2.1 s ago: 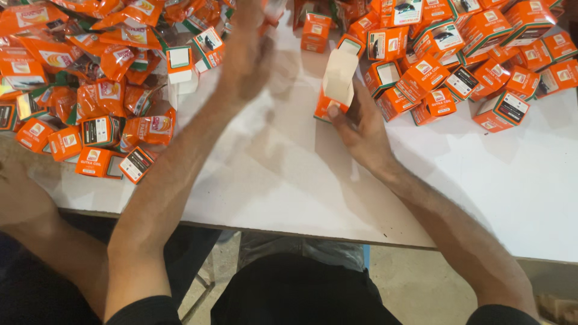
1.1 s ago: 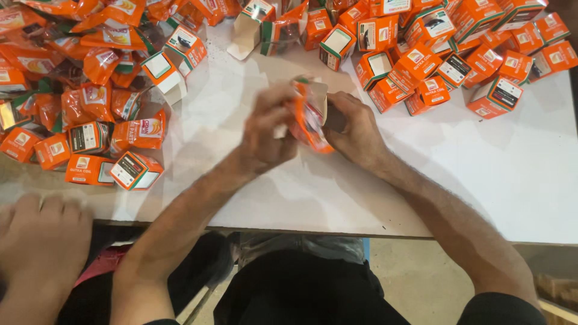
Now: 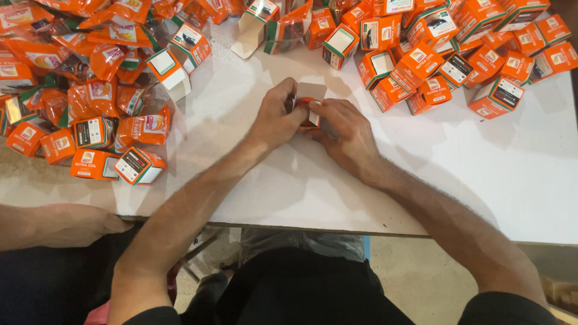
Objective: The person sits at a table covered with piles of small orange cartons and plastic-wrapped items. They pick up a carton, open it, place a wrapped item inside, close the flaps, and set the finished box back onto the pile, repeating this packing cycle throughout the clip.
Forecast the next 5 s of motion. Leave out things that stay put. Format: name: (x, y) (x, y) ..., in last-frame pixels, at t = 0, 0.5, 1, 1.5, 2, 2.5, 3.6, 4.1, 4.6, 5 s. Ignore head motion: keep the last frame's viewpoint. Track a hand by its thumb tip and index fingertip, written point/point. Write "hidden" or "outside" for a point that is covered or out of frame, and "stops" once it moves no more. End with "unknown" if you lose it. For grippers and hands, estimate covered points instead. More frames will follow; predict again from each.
orange carton: (309, 108) (310, 114) (308, 117) (308, 123) (350, 96) (399, 64) stops
orange carton: (256, 25) (256, 25) (256, 25) (256, 25) (261, 14) (322, 90) (311, 108) (303, 107) (303, 114) (305, 117)
orange plastic-wrapped item: (288, 30) (288, 30) (288, 30) (288, 30) (288, 30) (288, 30) (308, 117) (304, 114) hidden hidden
left hand: (305, 106)/(305, 101) (305, 108)/(311, 94) (303, 127)/(304, 117) (307, 142)/(307, 126) (266, 43)/outside (286, 43)/(294, 13) (305, 127)/(311, 108) (302, 106)/(299, 95) (298, 109)/(299, 105) (303, 132)/(306, 114)
right hand: (309, 135)/(316, 103) (307, 135)/(315, 112) (309, 135)/(318, 107) (310, 137)/(310, 120) (332, 85)/(364, 44) (313, 121)/(323, 79) (307, 135)/(311, 104) (306, 136)/(321, 96) (306, 135)/(307, 108) (310, 130)/(325, 106)

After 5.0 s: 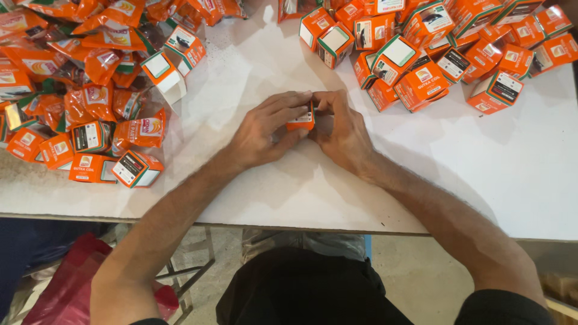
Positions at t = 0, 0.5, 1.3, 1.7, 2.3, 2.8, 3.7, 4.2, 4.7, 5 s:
orange carton: (163, 76) (163, 76) (280, 138) (282, 124) (309, 124) (299, 119) (294, 120) (294, 120) stops
orange plastic-wrapped item: (141, 130) (141, 130) (141, 130) (149, 127) (296, 116) (299, 119) hidden hidden hidden hidden
left hand: (300, 132)/(303, 114) (295, 134)/(303, 124) (251, 119)/(256, 100) (155, 148)/(157, 114) (288, 125)/(287, 118) (293, 122)/(292, 106) (288, 112)/(290, 111) (290, 137)/(292, 120) (290, 134)/(289, 126) (294, 148)/(297, 128)
right hand: (308, 130)/(322, 105) (307, 133)/(309, 118) (282, 154)/(282, 112) (287, 151)/(293, 109) (303, 142)/(306, 111) (297, 144)/(300, 110) (298, 141)/(299, 115) (301, 139)/(312, 110) (299, 138)/(306, 112) (299, 138)/(302, 112)

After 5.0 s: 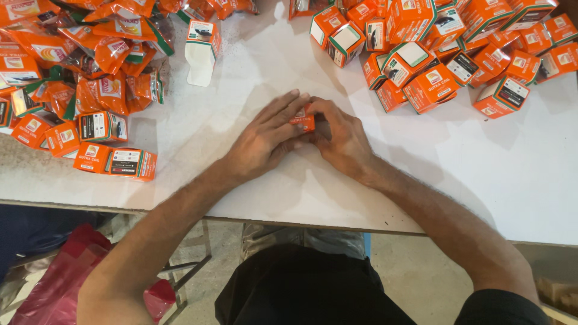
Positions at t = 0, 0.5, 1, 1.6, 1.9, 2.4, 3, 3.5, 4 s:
orange carton: (203, 46) (203, 43) (296, 114) (305, 119) (298, 112) (293, 112) (295, 117) (296, 118) (297, 112)
orange plastic-wrapped item: (144, 89) (144, 89) (135, 84) (299, 114) (299, 123) (295, 116) hidden hidden hidden
left hand: (301, 145)/(305, 125) (228, 61)/(192, 28) (177, 103)/(184, 61) (290, 139)/(292, 118) (297, 133)/(301, 112) (294, 105)/(294, 103) (289, 111)/(292, 97) (293, 132)/(295, 119) (274, 121)/(274, 98)
right hand: (306, 136)/(310, 109) (326, 94)/(345, 50) (296, 138)/(305, 96) (303, 144)/(307, 117) (299, 144)/(301, 113) (298, 140)/(309, 100) (302, 141)/(300, 116) (306, 138)/(315, 114) (315, 121)/(307, 116)

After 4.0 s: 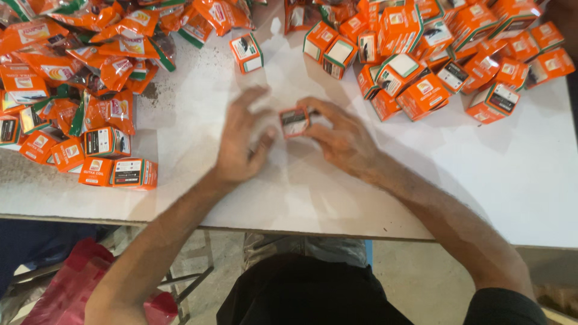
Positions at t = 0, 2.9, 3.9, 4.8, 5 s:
orange carton: hidden (276, 154) (279, 86) (291, 128) (294, 125)
left hand: (273, 131)/(272, 109) outside (189, 1)/outside (173, 11)/outside outside
right hand: (313, 131)/(305, 126) (341, 140)/(342, 118) (284, 109)/(294, 90) (292, 149)/(300, 126) (291, 148)/(304, 121)

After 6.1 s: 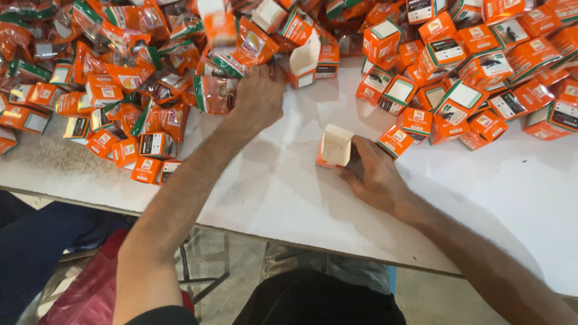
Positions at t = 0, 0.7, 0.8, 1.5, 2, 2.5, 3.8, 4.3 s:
orange carton: (335, 148) (343, 173) (340, 158) (332, 158) (334, 159) (341, 164) hidden hidden
orange carton: (304, 63) (304, 63) (304, 63) (304, 63) (304, 63) (304, 63) (354, 123) (339, 152)
orange plastic-wrapped item: (266, 72) (338, 177) (336, 159) (333, 161) (334, 164) hidden hidden hidden
orange plastic-wrapped item: (253, 43) (253, 43) (253, 43) (253, 43) (253, 43) (253, 43) (253, 43) (267, 65)
left hand: (273, 100)/(277, 74) (336, 184)/(331, 183) (330, 175)/(336, 154) (328, 158)/(334, 146) (322, 151)/(335, 151) (333, 159)/(343, 145) (338, 145)/(340, 133) (275, 82)/(274, 52)
right hand: (335, 171)/(346, 141) (347, 187)/(349, 156) (346, 187)/(349, 156) (342, 185)/(349, 149) (344, 184)/(340, 159) (344, 185)/(349, 167) (348, 153)/(388, 102) (336, 174)/(349, 137)

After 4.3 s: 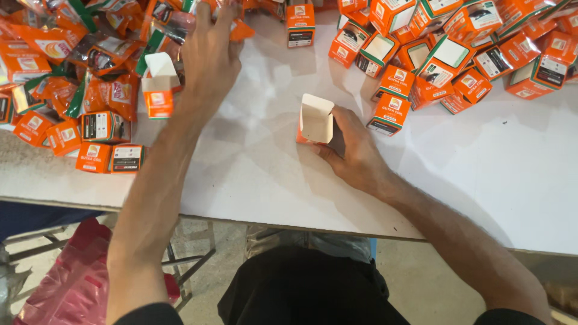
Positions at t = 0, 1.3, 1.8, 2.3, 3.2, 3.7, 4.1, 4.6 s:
orange carton: hidden hidden (246, 78) (246, 78) (313, 99) (301, 114) (311, 116) (308, 115)
orange carton: (160, 90) (160, 90) (160, 90) (160, 90) (160, 90) (148, 93) (204, 110) (204, 110)
orange plastic-wrapped item: (221, 20) (304, 124) hidden hidden hidden hidden hidden hidden
orange plastic-wrapped item: (198, 75) (198, 75) (198, 75) (198, 75) (198, 75) (220, 80) (288, 103) (317, 125)
left hand: (239, 44)/(233, 5) (296, 128)/(307, 114) (301, 118)/(301, 113) (304, 143)/(306, 130) (296, 122)/(292, 99) (209, 71)/(218, 59) (260, 105)/(265, 97) (308, 117)/(308, 113)
right hand: (313, 147)/(325, 105) (315, 148)/(312, 119) (314, 148)/(314, 125) (317, 148)/(326, 121) (306, 133)/(318, 84) (310, 138)/(317, 99) (317, 141)/(327, 102) (315, 144)/(316, 104)

